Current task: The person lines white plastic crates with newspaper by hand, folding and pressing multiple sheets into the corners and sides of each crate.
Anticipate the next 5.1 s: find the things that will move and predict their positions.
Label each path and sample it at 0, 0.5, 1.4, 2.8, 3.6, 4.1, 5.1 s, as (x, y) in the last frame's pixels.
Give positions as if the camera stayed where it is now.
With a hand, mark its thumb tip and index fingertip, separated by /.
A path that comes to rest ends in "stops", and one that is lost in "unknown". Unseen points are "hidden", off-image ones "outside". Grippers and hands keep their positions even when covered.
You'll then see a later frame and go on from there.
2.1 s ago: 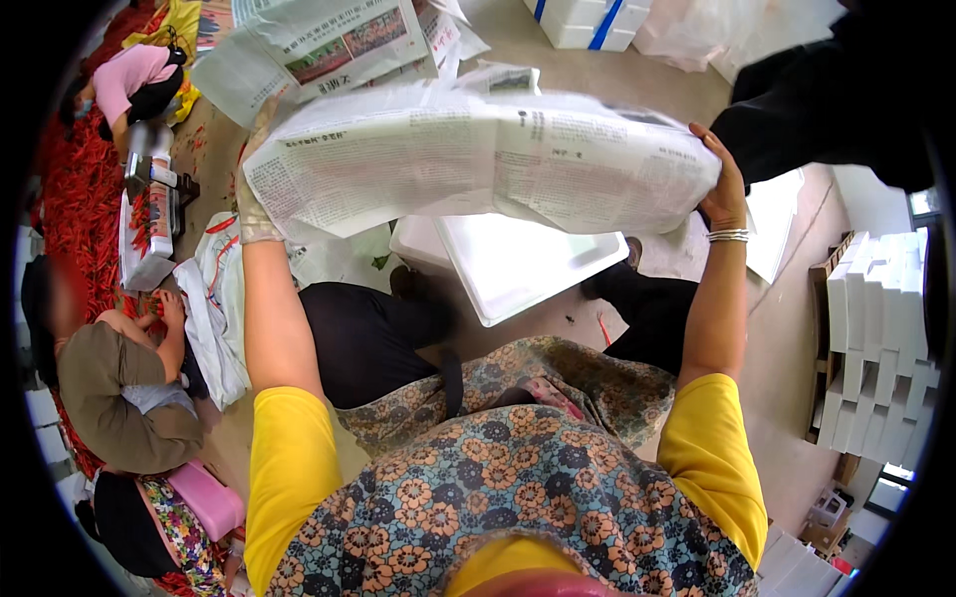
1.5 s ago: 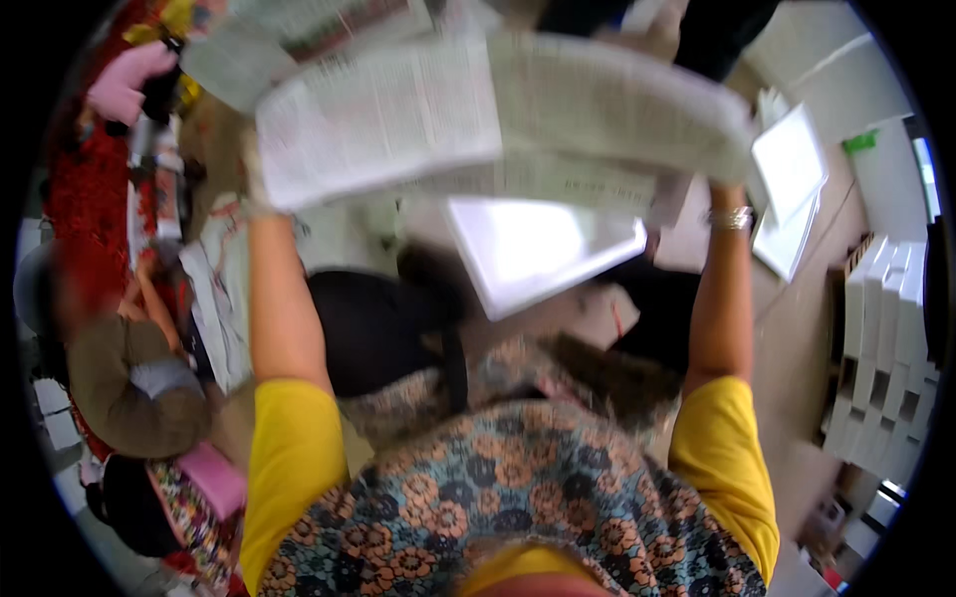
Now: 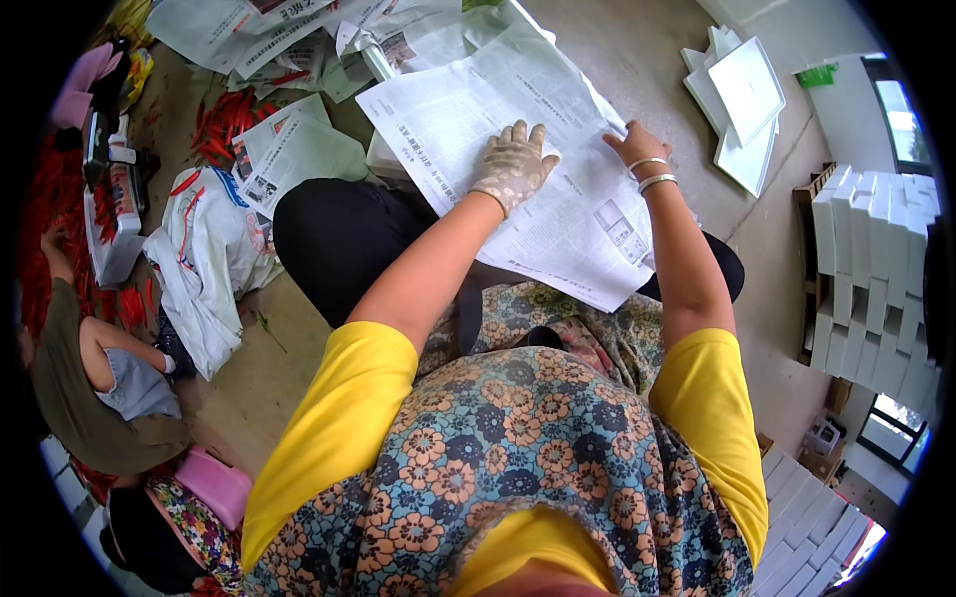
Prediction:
white foam crate: (500, 104) (500, 104) (481, 96) (470, 81) (473, 81) (473, 67) (473, 67)
newspaper sheet: (515, 164) (541, 158) (497, 120) (488, 107) (476, 111) stops
newspaper sheet with red masthead: (299, 149) (299, 149) (299, 149) (299, 149) (299, 149) (323, 179) (202, 78)
left hand: (556, 159)/(538, 126) (548, 227)/(535, 169) (469, 201)/(455, 194) (412, 122)/(413, 92) (341, 77)/(332, 75) (312, 209)/(312, 216) (286, 142)/(252, 112)
right hand: (605, 137)/(630, 129) (642, 167)/(653, 171) (570, 176)/(549, 150) (539, 95)/(560, 54) (514, 109)/(501, 88) (506, 131)/(490, 106) (277, 79)/(279, 89)

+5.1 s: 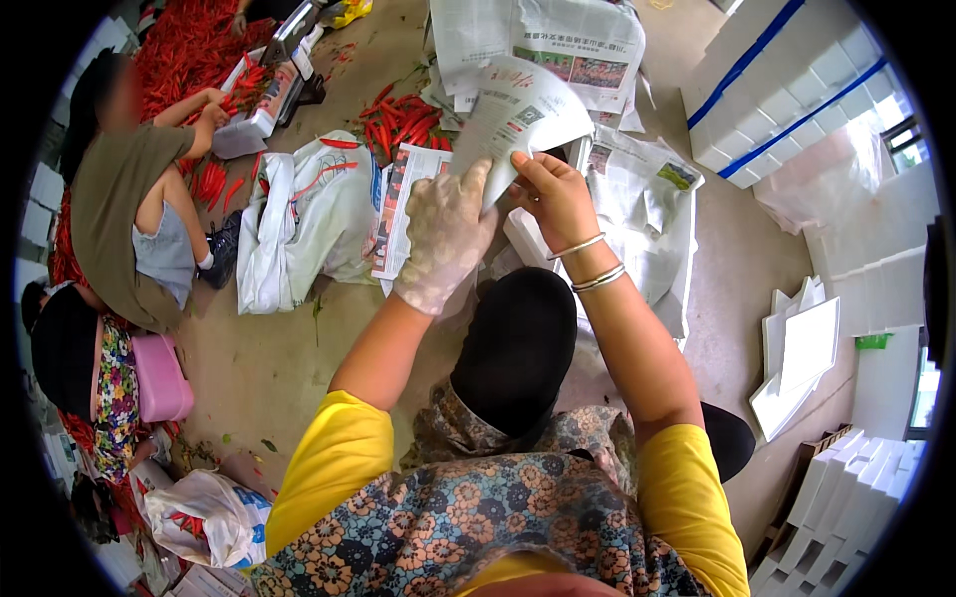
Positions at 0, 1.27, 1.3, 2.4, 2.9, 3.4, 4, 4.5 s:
newspaper sheet with red masthead: (515, 127) (529, 109) (531, 110) (373, 175) (373, 228) (394, 248) (411, 251) (414, 267)
left hand: (484, 205)/(480, 161) (522, 162)/(492, 100) (522, 163)/(496, 100) (364, 183)/(358, 146) (298, 200)/(270, 184) (397, 210)/(366, 156) (390, 197)/(383, 157) (297, 200)/(286, 169)
right hand: (519, 156)/(511, 162) (508, 120)/(512, 118) (511, 120)/(516, 120) (382, 152)/(408, 152) (394, 153)/(398, 154) (401, 159)/(411, 148) (408, 152)/(421, 138) (434, 144)/(451, 129)

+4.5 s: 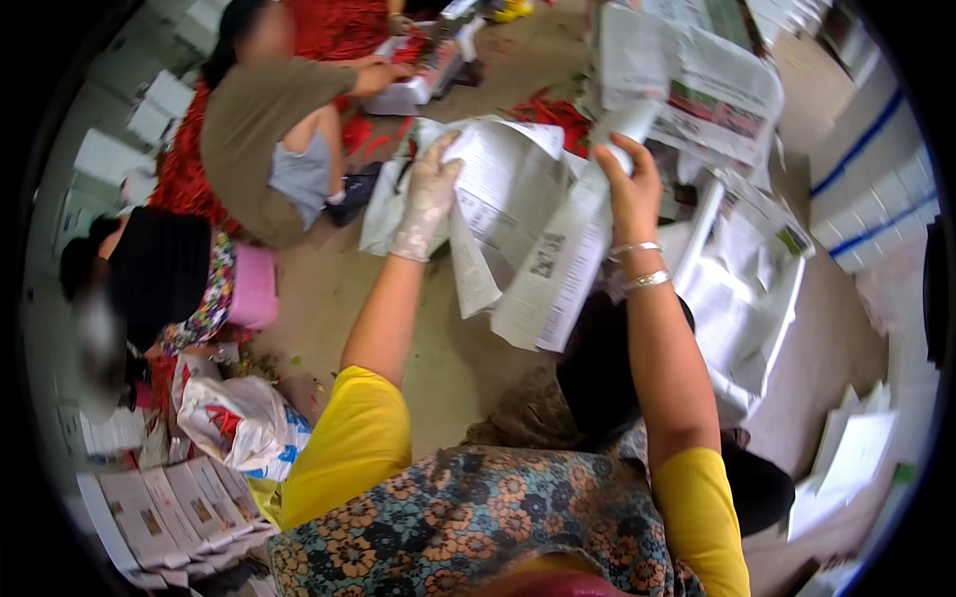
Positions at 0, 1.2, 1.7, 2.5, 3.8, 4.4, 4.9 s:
newspaper sheet with red masthead: (560, 246) (531, 233) (527, 213) stops
newspaper sheet: hidden hidden (489, 241) (707, 281) (755, 390) (828, 469) (817, 319)
newspaper sheet: hidden hidden hidden (715, 283) (722, 315) (735, 333) (735, 333)
newspaper sheet: (500, 194) (407, 208) stops
left hand: (459, 164)/(454, 134) (554, 213)/(539, 150) (489, 206)/(483, 176) (690, 291)/(692, 258) (669, 315)/(673, 313) (679, 384)/(695, 357) (753, 266)/(743, 270)
right hand: (596, 149)/(611, 140) (576, 134)/(621, 110) (677, 262)/(680, 276) (691, 281)/(699, 285) (757, 412)/(763, 410) unknown

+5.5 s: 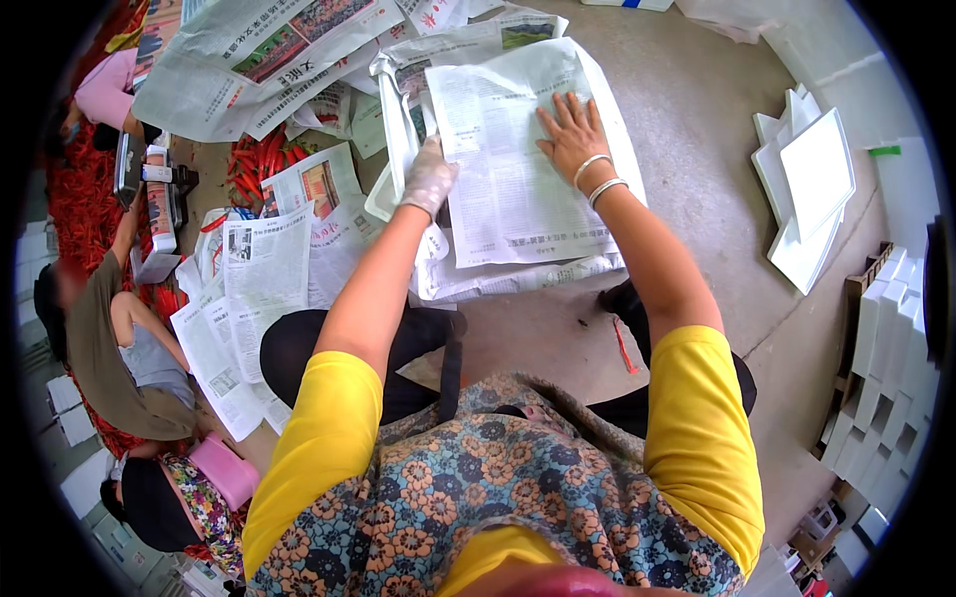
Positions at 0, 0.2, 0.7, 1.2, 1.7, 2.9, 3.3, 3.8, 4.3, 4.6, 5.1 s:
newspaper sheet with red masthead: (266, 284) (266, 284) (266, 284) (266, 284) (263, 302) (325, 96) (407, 177) (426, 175) (434, 170) (433, 172) (442, 161)
left hand: (454, 163)/(443, 139) (485, 141)/(488, 105) (485, 143)/(449, 117) (491, 169)/(475, 132) (327, 273)/(278, 249) unknown
right hand: (541, 135)/(541, 103) (541, 140)/(535, 112) (516, 118)/(522, 85) (495, 130)/(505, 96) (376, 187)/(367, 171) (549, 59)/(534, 3) (530, 242)/(498, 202) (447, 132)/(452, 103) (419, 151)/(411, 124) (433, 129)/(425, 109) (457, 135)/(456, 96)

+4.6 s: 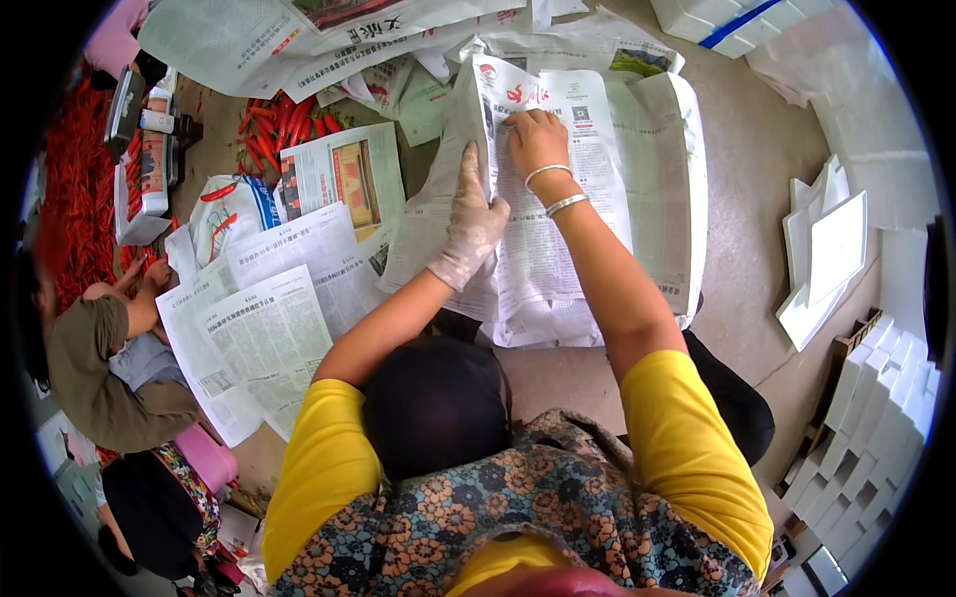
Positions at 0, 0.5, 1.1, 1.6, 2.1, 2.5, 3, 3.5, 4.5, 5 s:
white foam crate: (583, 194) (611, 202) (745, 219) hidden hidden hidden hidden hidden hidden hidden
white foam crate: (562, 200) (562, 200) (562, 200) (562, 200) (562, 200) (562, 200) (562, 200) (562, 200) (570, 211) (567, 238)
newspaper sheet: (545, 328) (545, 328) (605, 390) hidden hidden hidden hidden outside hidden hidden
newspaper sheet with red masthead: (515, 187) (545, 185) (715, 220) hidden hidden hidden hidden hidden hidden hidden
newspaper sheet: (657, 187) (657, 187) (816, 274) hidden hidden hidden hidden hidden hidden hidden
newspaper sheet: (269, 346) (269, 346) (269, 346) (269, 346) (269, 346) (269, 346) (269, 346) (269, 346) (283, 354) (305, 336)
left hand: (496, 199)/(465, 145) (523, 189)/(518, 119) (676, 98)/outside unknown
right hand: (518, 135)/(514, 110) (553, 153)/(565, 112) (649, 397)/(683, 327) unknown

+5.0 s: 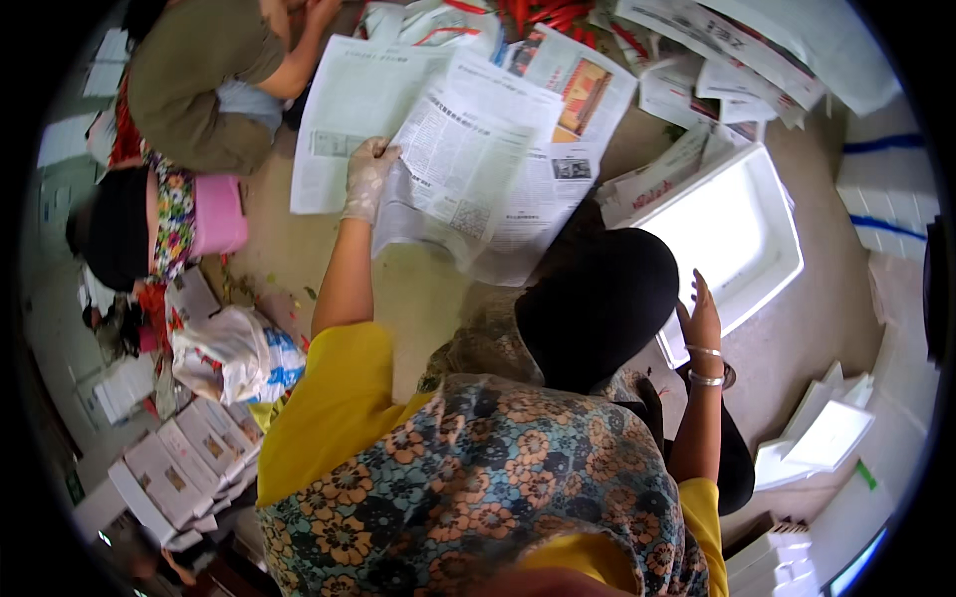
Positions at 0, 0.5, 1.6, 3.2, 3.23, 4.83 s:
newspaper sheet: (463, 164) (690, 152) (788, 261) (759, 230) (758, 227) (759, 216)
right hand: (676, 305)/(697, 270) (758, 197)/(710, 165) (794, 348)/(793, 347) (741, 244)/(766, 233) (740, 242)/(765, 231) (751, 239)/(774, 247)

